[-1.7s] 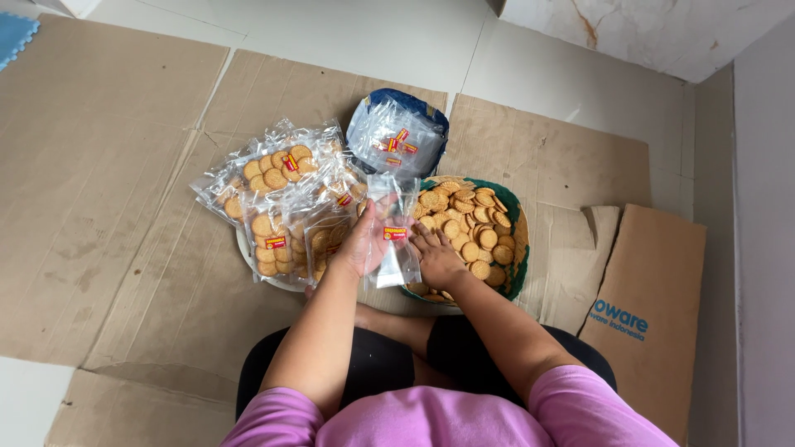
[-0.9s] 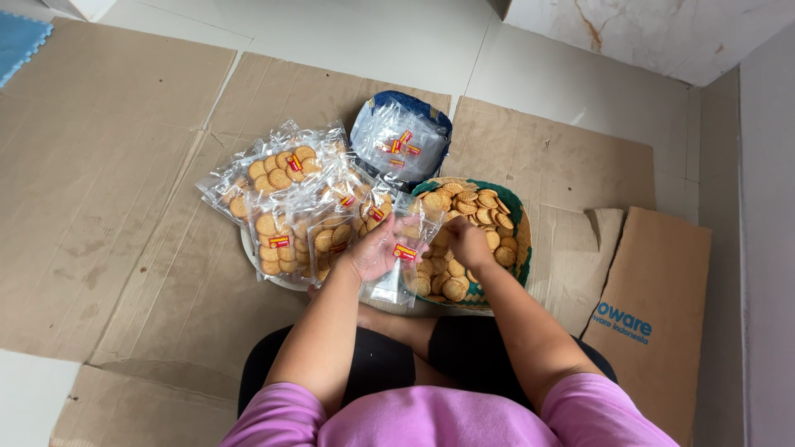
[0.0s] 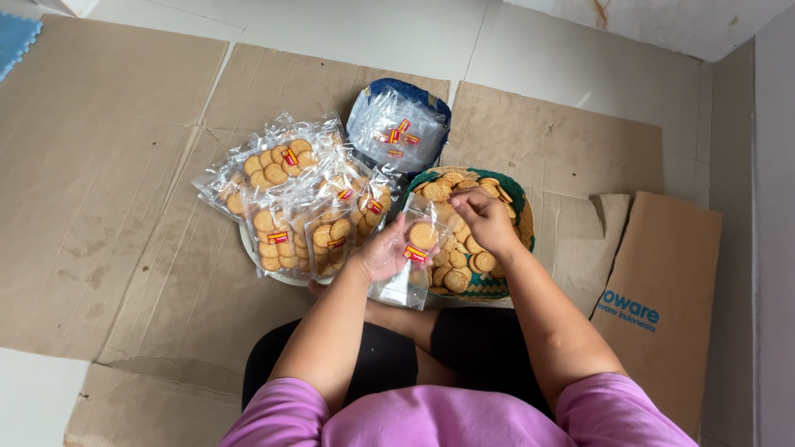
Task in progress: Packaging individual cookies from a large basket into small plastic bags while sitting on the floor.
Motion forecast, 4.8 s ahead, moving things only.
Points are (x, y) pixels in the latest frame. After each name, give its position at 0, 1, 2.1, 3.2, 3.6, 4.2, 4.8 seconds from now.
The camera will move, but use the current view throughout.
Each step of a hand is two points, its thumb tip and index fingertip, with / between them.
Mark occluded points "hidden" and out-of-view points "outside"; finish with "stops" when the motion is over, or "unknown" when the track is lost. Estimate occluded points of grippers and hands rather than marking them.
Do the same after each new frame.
clear plastic bag with red and yellow label: (416, 252) (401, 227) (422, 245) (437, 207) (443, 211) (439, 208) (441, 201)
round golden cookie: (424, 235) (402, 205) (418, 253) (410, 215) (410, 206) (410, 197) (414, 191)
left hand: (403, 211)/(430, 219) (364, 195)/(406, 194) (387, 199)/(434, 198) (415, 226)/(417, 209) (420, 221)/(423, 225) (403, 208)/(410, 214) (404, 204)/(406, 208)
right hand: (451, 206)/(451, 208) (423, 267)/(426, 258) (492, 187)/(489, 180) (467, 210)/(484, 219) (459, 228)/(457, 208) (462, 226)/(455, 208) (455, 222)/(460, 202)

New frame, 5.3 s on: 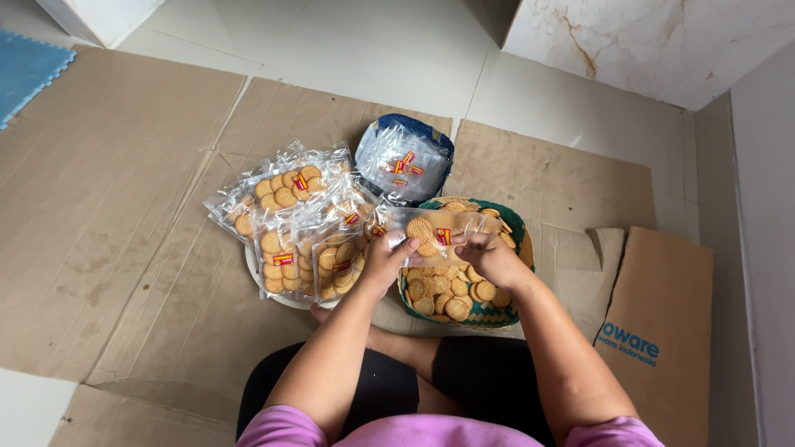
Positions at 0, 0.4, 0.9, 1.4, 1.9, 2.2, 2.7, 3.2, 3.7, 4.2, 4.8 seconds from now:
clear plastic bag with red and yellow label: (439, 237) (424, 217) (422, 218) (432, 238) (437, 250) (426, 259) (420, 250) (423, 249) (428, 255) (431, 247) (430, 255)
round golden cookie: (420, 230) (397, 214) (397, 212) (414, 227) (419, 241) (409, 245) (397, 236) (395, 237) (400, 237) (401, 232) (402, 239)
round golden cookie: (429, 245) (406, 226) (406, 226) (419, 243) (428, 259) (406, 264) (407, 255) (402, 254) (405, 256) (407, 251) (405, 261)
left hand: (416, 238)/(414, 241) (404, 234)/(397, 218) (399, 232)/(393, 216) (412, 244)/(410, 237) (416, 259)/(412, 246) (416, 254)/(414, 242) (411, 243)/(411, 231) (416, 245)/(416, 224) (411, 247)/(405, 218) (412, 244)/(411, 230) (410, 249)/(411, 239)
right hand: (459, 253)/(451, 243) (486, 237)/(483, 216) (478, 241)/(477, 205) (449, 261)/(442, 246) (441, 268)/(443, 256) (434, 283)/(437, 282) (428, 278)/(422, 258) (433, 267)/(435, 263) (444, 271)/(452, 275) (447, 258)/(447, 262) (449, 268)/(443, 268)

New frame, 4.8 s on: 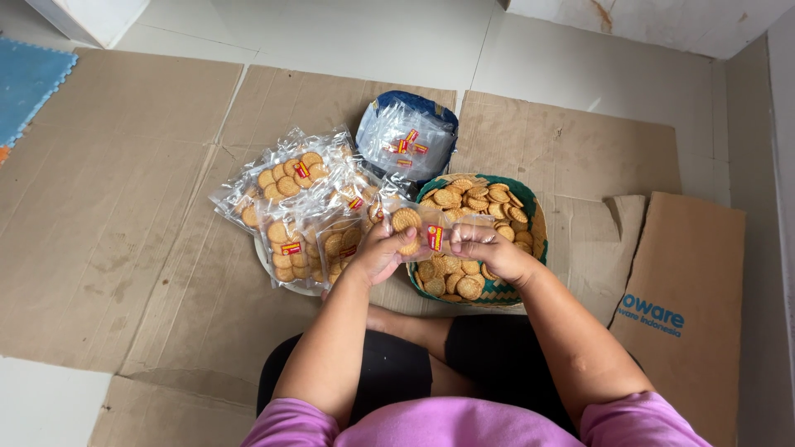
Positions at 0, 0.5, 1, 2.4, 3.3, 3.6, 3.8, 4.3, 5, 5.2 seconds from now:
clear plastic bag with red and yellow label: (435, 236) (433, 233) (434, 241) (416, 197) (427, 208) (428, 208) (431, 212) (437, 218) stops
round golden cookie: (405, 221) (407, 220) (409, 228) (380, 203) (392, 208) (391, 208) (397, 210) (405, 215) stops
round golden cookie: (409, 243) (415, 241) (411, 248) (389, 222) (397, 227) (397, 227) (401, 230) stops
round golden cookie: hidden hidden hidden hidden (479, 208) (474, 207) (462, 219) (451, 225) (437, 228) (432, 228)
left hand: (413, 231)/(415, 221) (421, 233)/(424, 219) (419, 230)/(424, 226) (387, 206)/(394, 195) (396, 210)/(405, 203) (396, 210)/(406, 203) (402, 214)/(411, 205) (409, 219)/(419, 210) stops
right hand: (454, 249)/(448, 249) (449, 240)/(444, 245) (451, 254)/(450, 256) (449, 242)/(444, 240) (479, 195)/(478, 187) (473, 214)/(477, 194) (465, 231)/(462, 200) (462, 236)/(457, 212) (467, 232)/(456, 217) (463, 237)/(449, 216)

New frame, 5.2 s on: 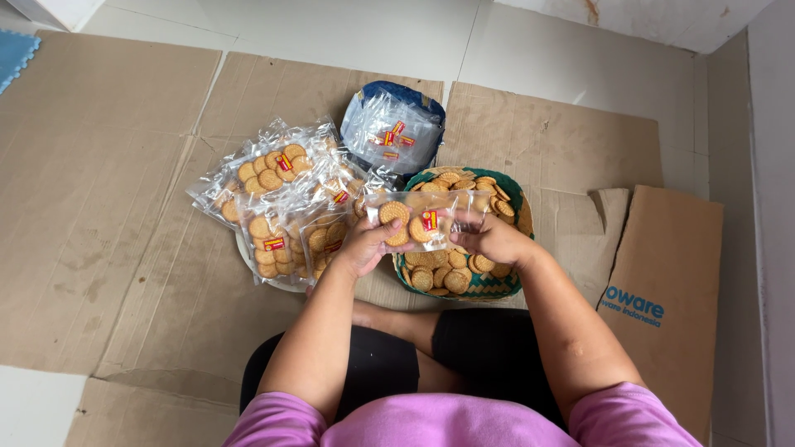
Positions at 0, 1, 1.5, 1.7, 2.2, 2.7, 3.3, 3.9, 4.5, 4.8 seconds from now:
clear plastic bag with red and yellow label: (427, 220) (419, 212) (403, 198) (410, 197) (412, 199) (408, 200) (406, 201) (413, 208) (418, 223) (421, 223)
round golden cookie: (393, 214) (383, 209) (369, 203) (376, 200) (377, 202) (375, 202) (373, 202) (378, 206) (385, 213) (388, 214)
round golden cookie: (396, 233) (384, 230) (374, 223) (381, 221) (381, 222) (378, 223) (374, 222) (379, 227) (382, 234) (385, 235)
round golden cookie: (422, 228) (402, 225) (389, 215) (395, 214) (396, 215) (393, 216) (391, 217) (396, 222) (399, 231) (402, 232)
round golden cookie: hidden hidden hidden hidden hidden hidden (491, 177) (456, 203) (441, 229) (434, 229)
left hand: (401, 219)/(403, 208) (394, 215)/(393, 200) (379, 206)/(374, 193) (385, 208)/(380, 194) (385, 206)/(383, 195) (385, 205)/(380, 195) (380, 209)/(374, 198) (387, 211)/(383, 196) (395, 217)/(393, 203) (398, 219)/(396, 205)
right hand: (453, 238)/(439, 217) (466, 224)/(455, 216) (430, 265)/(428, 259) (422, 267)/(406, 252) (416, 271)/(408, 261) (446, 242)/(433, 224) (501, 181)/(499, 172) (465, 199)/(472, 185) (469, 242)/(460, 229) (462, 242)/(449, 230)

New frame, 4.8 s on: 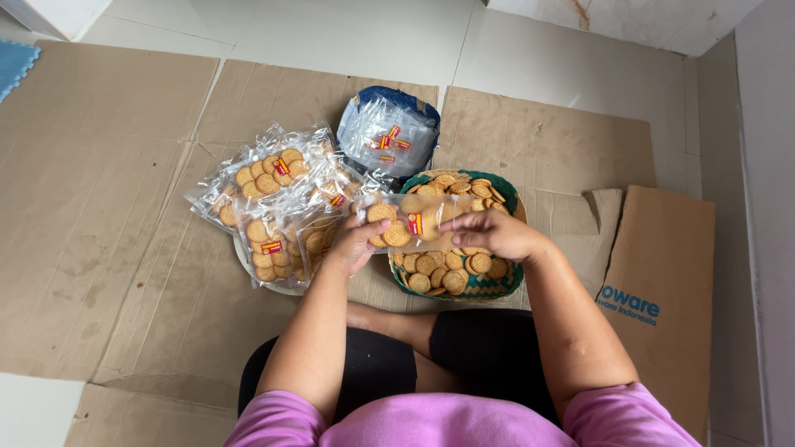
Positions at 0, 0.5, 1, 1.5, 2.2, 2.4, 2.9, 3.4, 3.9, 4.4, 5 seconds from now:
clear plastic bag with red and yellow label: (415, 223) (426, 217) (427, 219) (426, 218) (425, 219) (426, 220) (425, 249) (433, 252) (432, 261) (430, 256) (431, 213)
round golden cookie: (381, 215) (391, 214) (394, 221) (391, 219) (392, 223) (393, 225) (399, 263) (412, 271) (412, 285) (415, 287) (398, 238)
round golden cookie: (379, 236) (394, 237) (401, 244) (397, 242) (400, 245) (401, 248) (414, 277) (425, 279) (430, 291) (436, 293) (411, 254)
round golden cookie: (396, 232) (411, 233) (418, 237) (414, 235) (419, 237) (421, 238) (426, 262) (435, 264) (435, 274) (436, 275) (425, 238)
round golden cookie: (427, 228) (421, 215) (418, 215) (416, 213) (420, 213) (421, 215) (420, 242) (424, 248) (419, 261) (420, 267) (417, 221)
left hand: (391, 219)/(389, 205) (410, 226)/(404, 213) (415, 233)/(409, 215) (411, 226)/(403, 210) (410, 230)/(406, 216) (411, 232)/(407, 217) (418, 270)/(422, 249) (427, 269)/(433, 252) (434, 271)/(437, 264) (441, 260)/(442, 254) (404, 228)/(409, 208)
right hand: (456, 241)/(442, 230) (439, 231)/(431, 202) (435, 224)/(435, 207) (432, 239)/(435, 212) (438, 228)/(435, 209) (439, 230)/(438, 210) (434, 245)/(434, 236) (451, 247)/(442, 243) (444, 257)/(433, 251) (425, 234)/(427, 238) (462, 203)/(457, 204)

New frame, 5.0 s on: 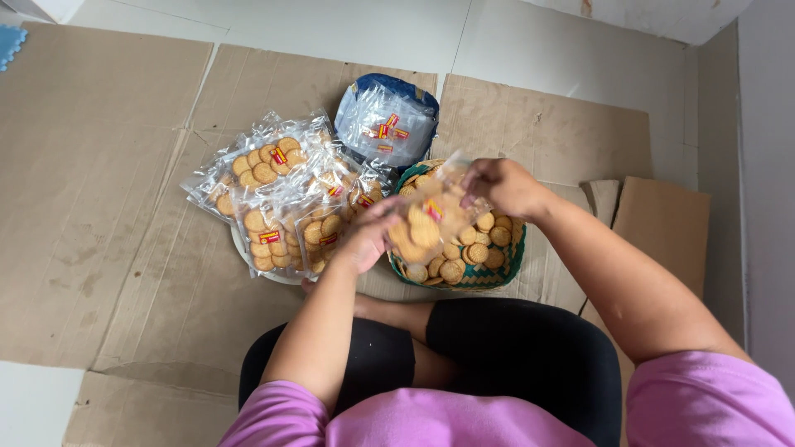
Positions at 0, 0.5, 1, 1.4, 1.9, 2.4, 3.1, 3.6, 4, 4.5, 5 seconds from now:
clear plastic bag with red and yellow label: (432, 209) (429, 219) (435, 223) (433, 224) (433, 222) (432, 222) (434, 224) (417, 206) (382, 178) (390, 186) (394, 192)
round golden cookie: (399, 233) (395, 213) (399, 221) (396, 220) (397, 222) (395, 222) (396, 222) (377, 208) (344, 197) (352, 199) (357, 202)
round golden cookie: (412, 250) (398, 235) (404, 243) (403, 243) (405, 245) (402, 245) (404, 245) (387, 230) (360, 215) (366, 219) (368, 222)
round golden cookie: (426, 233) (419, 232) (427, 236) (424, 236) (426, 238) (424, 237) (425, 239) (410, 221) (376, 199) (383, 207) (387, 211)
round golden cookie: (419, 216) (426, 217) (429, 221) (422, 218) (423, 220) (420, 216) (419, 218) (399, 199) (361, 181) (371, 187) (376, 190)
left hand: (405, 223)/(410, 203) (407, 218)/(405, 208) (422, 231)/(416, 217) (422, 230)/(415, 218) (422, 230)/(417, 222) (421, 234)/(415, 223) (418, 229)/(414, 222) (399, 206)/(398, 200) (358, 191)/(360, 188) (368, 197)/(368, 192) (375, 199)/(374, 197)
right hand: (464, 198)/(459, 200) (460, 230)/(452, 218) (443, 239)/(444, 213) (446, 237)/(441, 222) (443, 231)/(444, 223) (446, 234)/(442, 222) (447, 240)/(439, 230) (449, 193)/(445, 200) (445, 217)/(443, 197) (435, 234)/(425, 219) (469, 201)/(472, 185)

